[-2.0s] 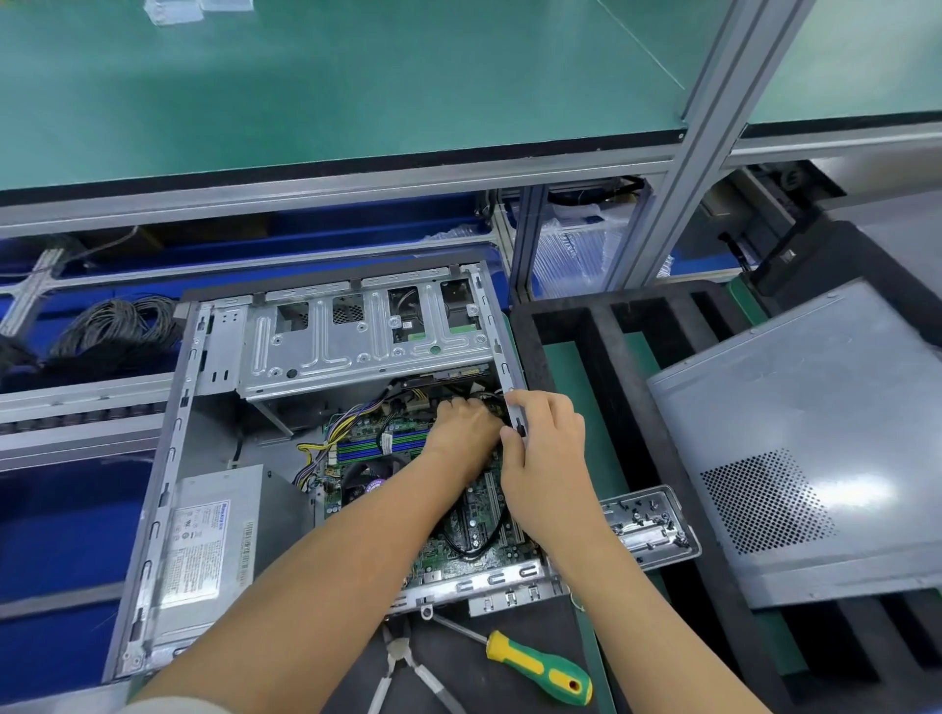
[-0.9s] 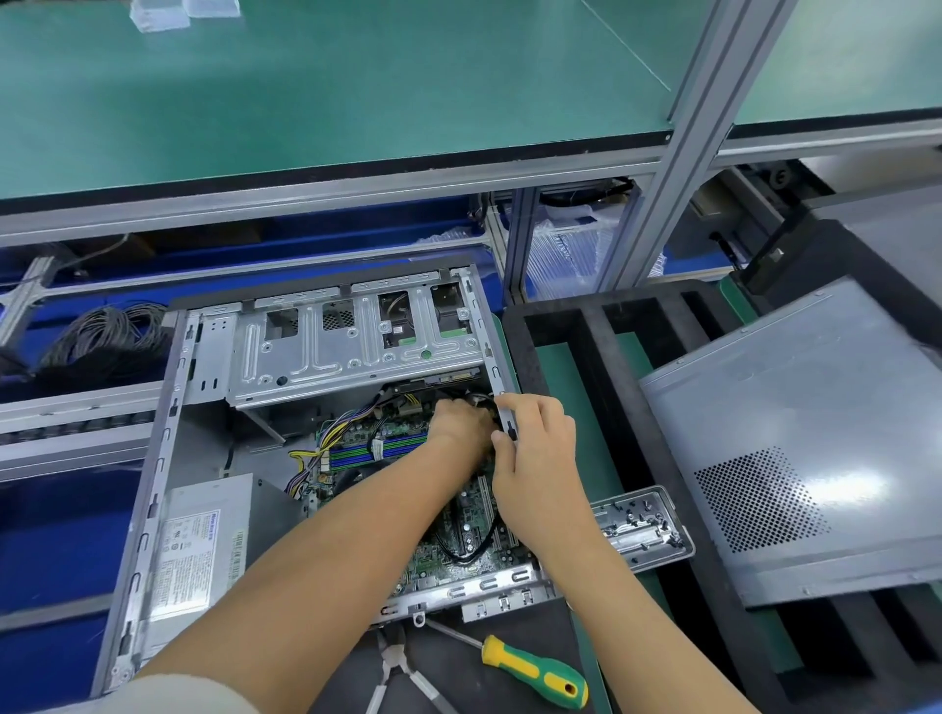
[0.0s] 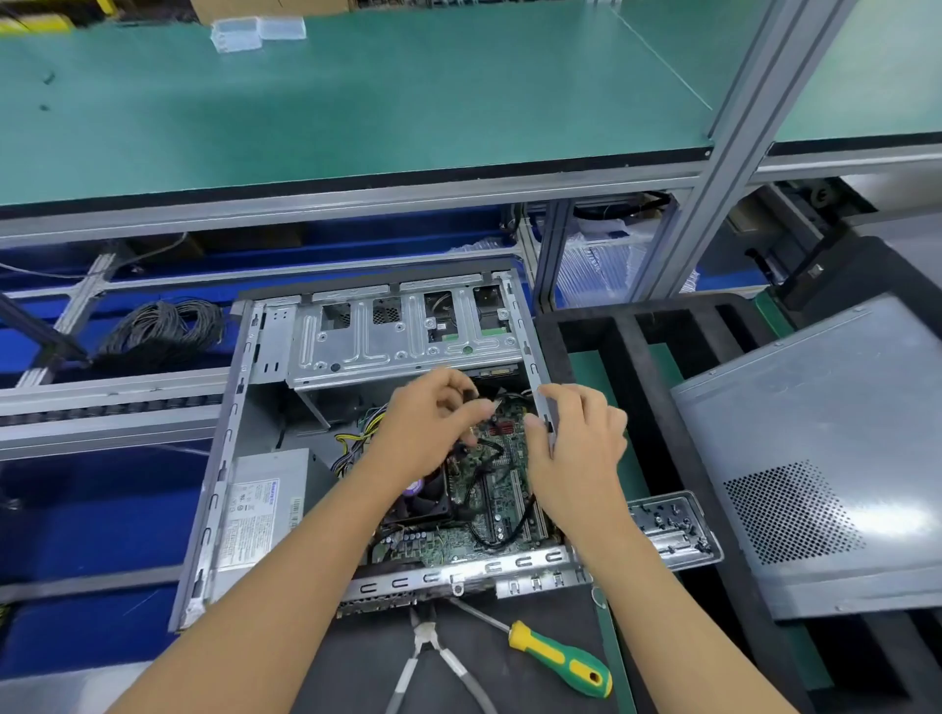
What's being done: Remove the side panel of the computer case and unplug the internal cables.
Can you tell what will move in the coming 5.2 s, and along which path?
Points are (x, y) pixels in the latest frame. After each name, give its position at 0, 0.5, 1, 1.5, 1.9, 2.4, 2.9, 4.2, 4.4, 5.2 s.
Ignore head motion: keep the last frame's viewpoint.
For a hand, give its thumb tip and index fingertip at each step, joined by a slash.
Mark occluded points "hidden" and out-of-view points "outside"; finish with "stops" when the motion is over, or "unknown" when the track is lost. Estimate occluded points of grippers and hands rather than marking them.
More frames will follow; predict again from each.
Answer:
thin black cable with white tag: (493, 449) (504, 380) (541, 398) (643, 443) (615, 450) stops
black data cable with white label: (503, 542) (503, 542) (503, 542) (503, 542) (503, 542) (503, 542) (503, 542) (469, 537) stops
left hand: (489, 403)/(473, 398) (408, 367)/(411, 363) (462, 409)/(468, 398) (493, 413)/(497, 414) (466, 410)/(475, 411) (425, 450)/(414, 421) (422, 444)/(409, 414) (422, 407)/(408, 407) (419, 406)/(419, 389) (414, 401)/(415, 394)
right hand: (531, 418)/(541, 392) (499, 384)/(486, 363) (566, 389)/(538, 383) (653, 453)/(651, 452) (626, 442)/(622, 439) (499, 391)/(477, 377) (481, 453)/(476, 434) (459, 427)/(452, 412) (450, 420)/(449, 408) (444, 419)/(443, 409)

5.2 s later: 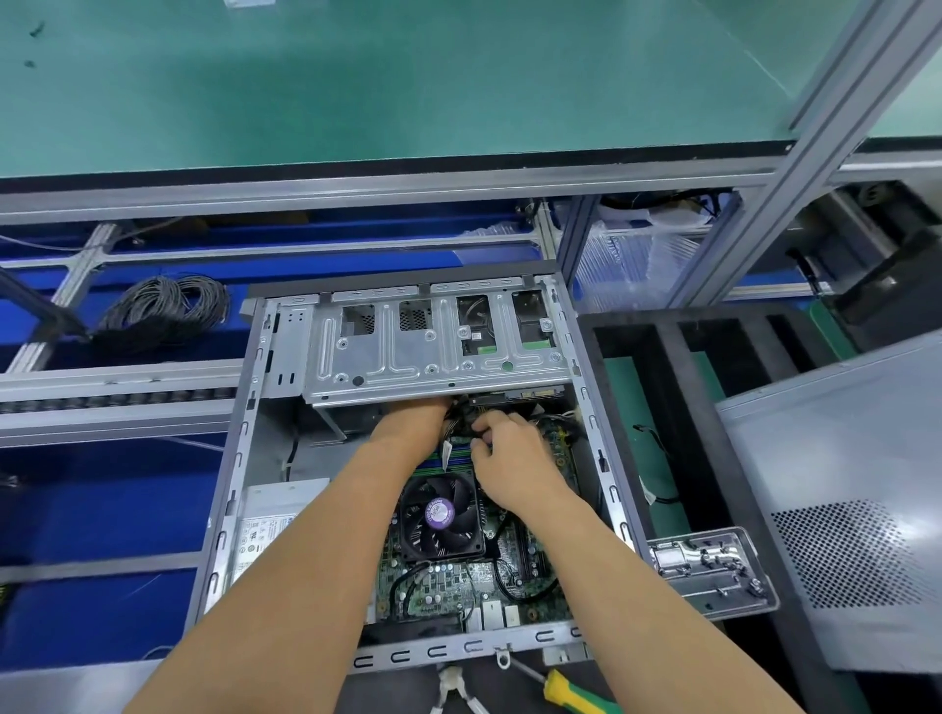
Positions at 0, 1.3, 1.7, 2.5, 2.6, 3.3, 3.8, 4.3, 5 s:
black data cable with white label: (497, 567) (495, 567) (498, 568) (554, 387) (586, 377) (506, 408) (668, 386) (687, 423) (646, 457)
left hand: (440, 414)/(440, 405) (421, 429)/(439, 421) (444, 431)/(443, 434) (553, 505)/(543, 438) (552, 490)/(547, 489) (444, 352)/(431, 390) (487, 402)/(507, 425) (481, 442)/(485, 450) (448, 451)/(435, 424)
right hand: (476, 439)/(473, 425) (490, 433)/(490, 411) (445, 420)/(454, 426) (629, 353)/(597, 342) (665, 331)/(636, 317) (456, 495)/(481, 504) (664, 401)/(694, 434) (662, 443)/(690, 426) (487, 438)/(472, 426)

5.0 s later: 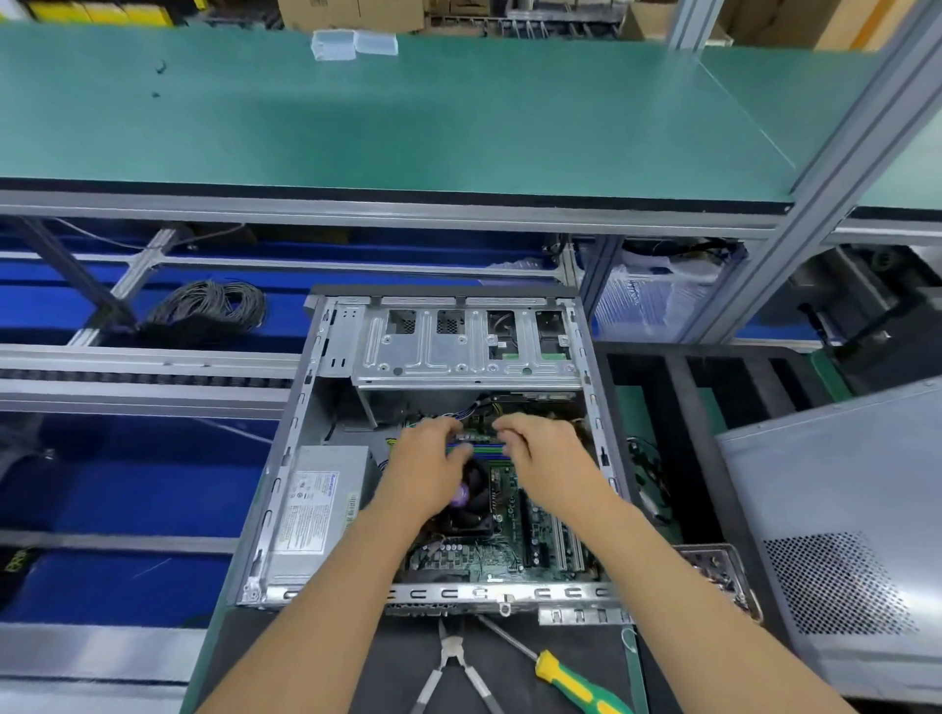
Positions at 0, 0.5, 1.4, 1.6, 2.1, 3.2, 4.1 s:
left hand: (468, 441)/(458, 417) (489, 510)/(478, 450) (484, 538)/(478, 448) (485, 537)/(479, 448) (486, 535)/(479, 450) (486, 534)/(478, 452) (480, 539)/(470, 469)
right hand: (504, 430)/(492, 420) (526, 497)/(510, 502) (508, 567)/(519, 551) (512, 566)/(522, 550) (516, 562)/(525, 545) (505, 560)/(522, 566) (540, 546)/(554, 558)

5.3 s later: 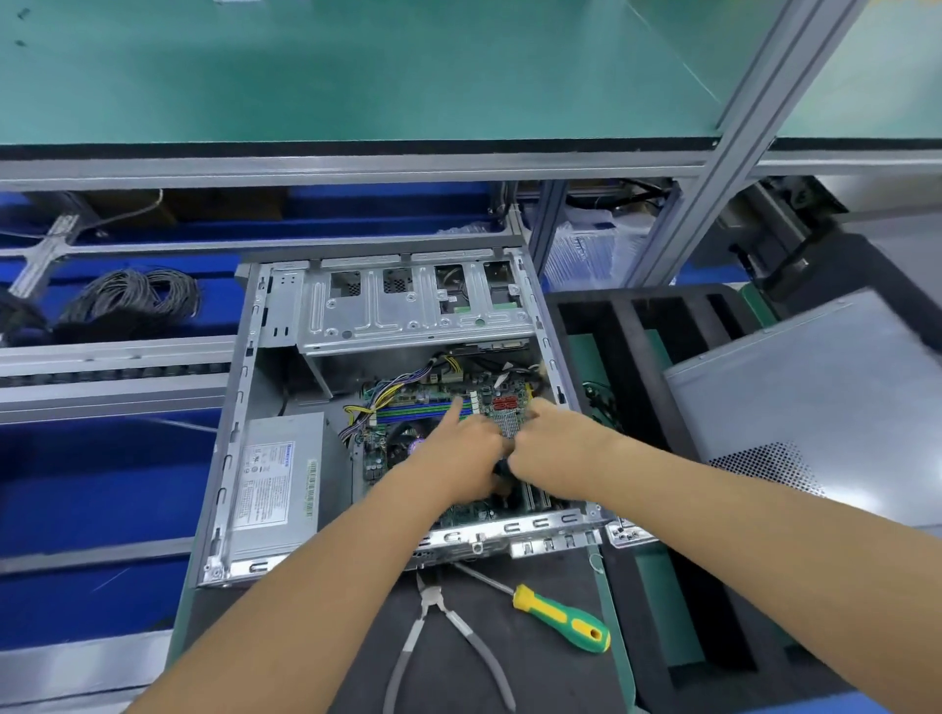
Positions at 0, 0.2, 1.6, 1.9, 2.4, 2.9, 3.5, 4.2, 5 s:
long black front-panel cable: hidden hidden hidden hidden hidden (502, 476) (505, 494) (515, 494) (515, 494)
left hand: (504, 480)/(502, 455) (516, 480)/(515, 436) (492, 484)/(519, 451) (489, 488)/(511, 452) (499, 487)/(514, 445) (510, 403)/(515, 396) (476, 418)/(463, 414) (478, 415)/(468, 423) (479, 416)/(466, 425)
right hand: (536, 457)/(540, 469) (530, 469)/(521, 459) (530, 480)/(514, 458) (530, 474)/(515, 459) (511, 500)/(519, 468) (508, 456)/(524, 474) (506, 423)/(503, 416) (519, 393)/(526, 398) (517, 408)/(526, 415)

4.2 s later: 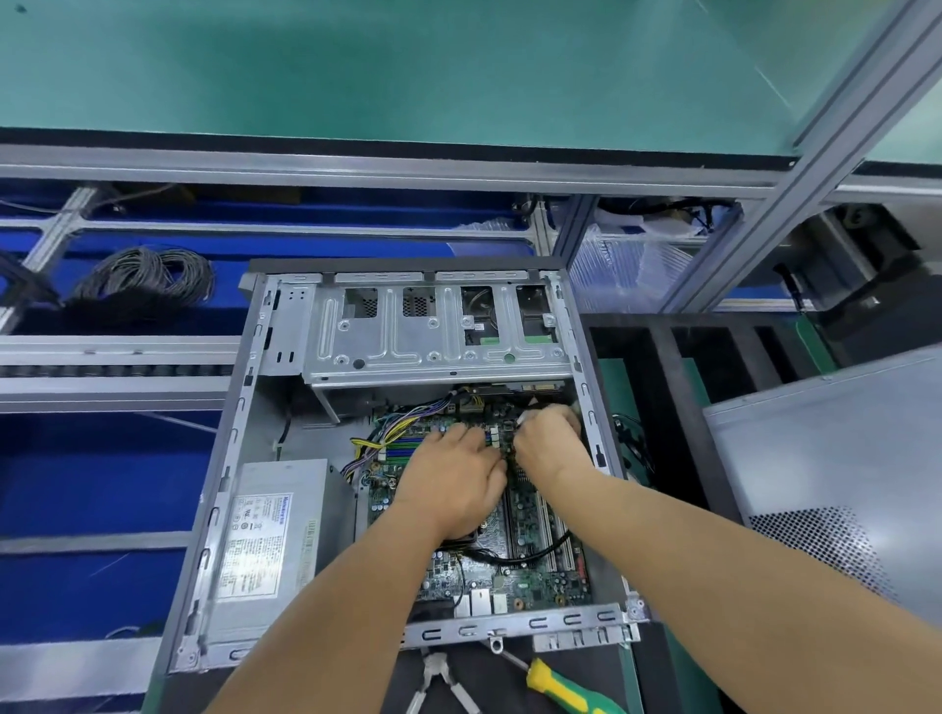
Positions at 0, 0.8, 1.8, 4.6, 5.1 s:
left hand: (500, 460)/(486, 463) (500, 461)/(485, 466) (471, 422)/(482, 429) unknown
right hand: (547, 436)/(554, 440) (545, 457)/(554, 465) (452, 505)/(482, 483) unknown

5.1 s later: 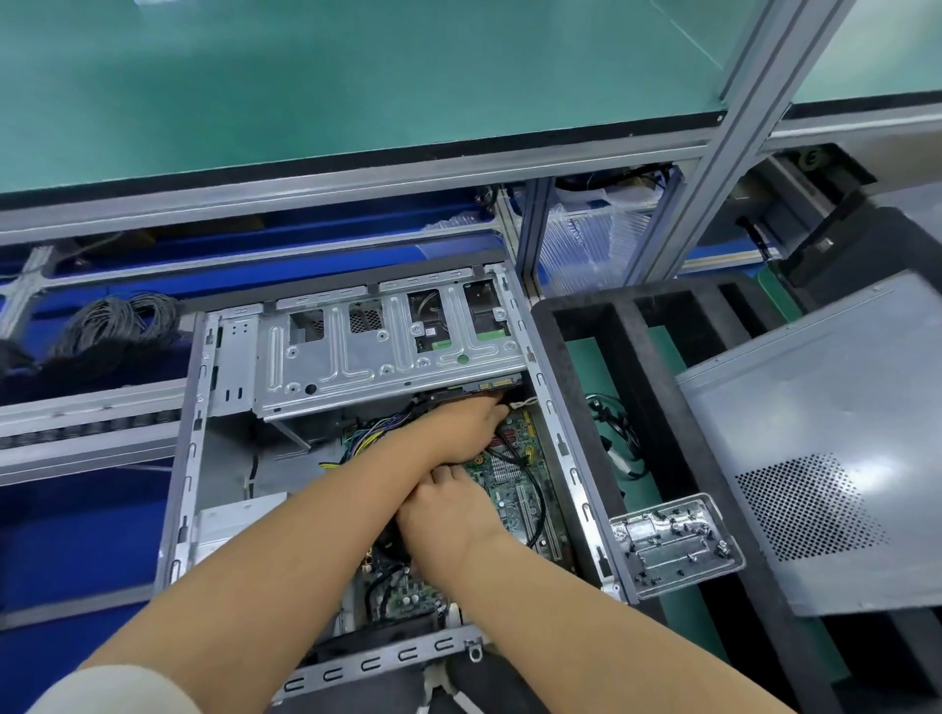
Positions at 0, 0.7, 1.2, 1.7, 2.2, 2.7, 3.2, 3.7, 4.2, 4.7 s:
multicolored power cable bundle: (368, 434) (368, 434) (368, 434) (373, 437) (374, 440) stops
right hand: (418, 532)/(408, 479) (399, 539)/(416, 449) (450, 414)/(455, 429) (462, 414)/(457, 413) (453, 414)/(452, 422) (449, 411)/(451, 408) (455, 415)/(445, 402) (437, 420)/(445, 423) (432, 418)/(421, 398) (421, 409)/(425, 407)

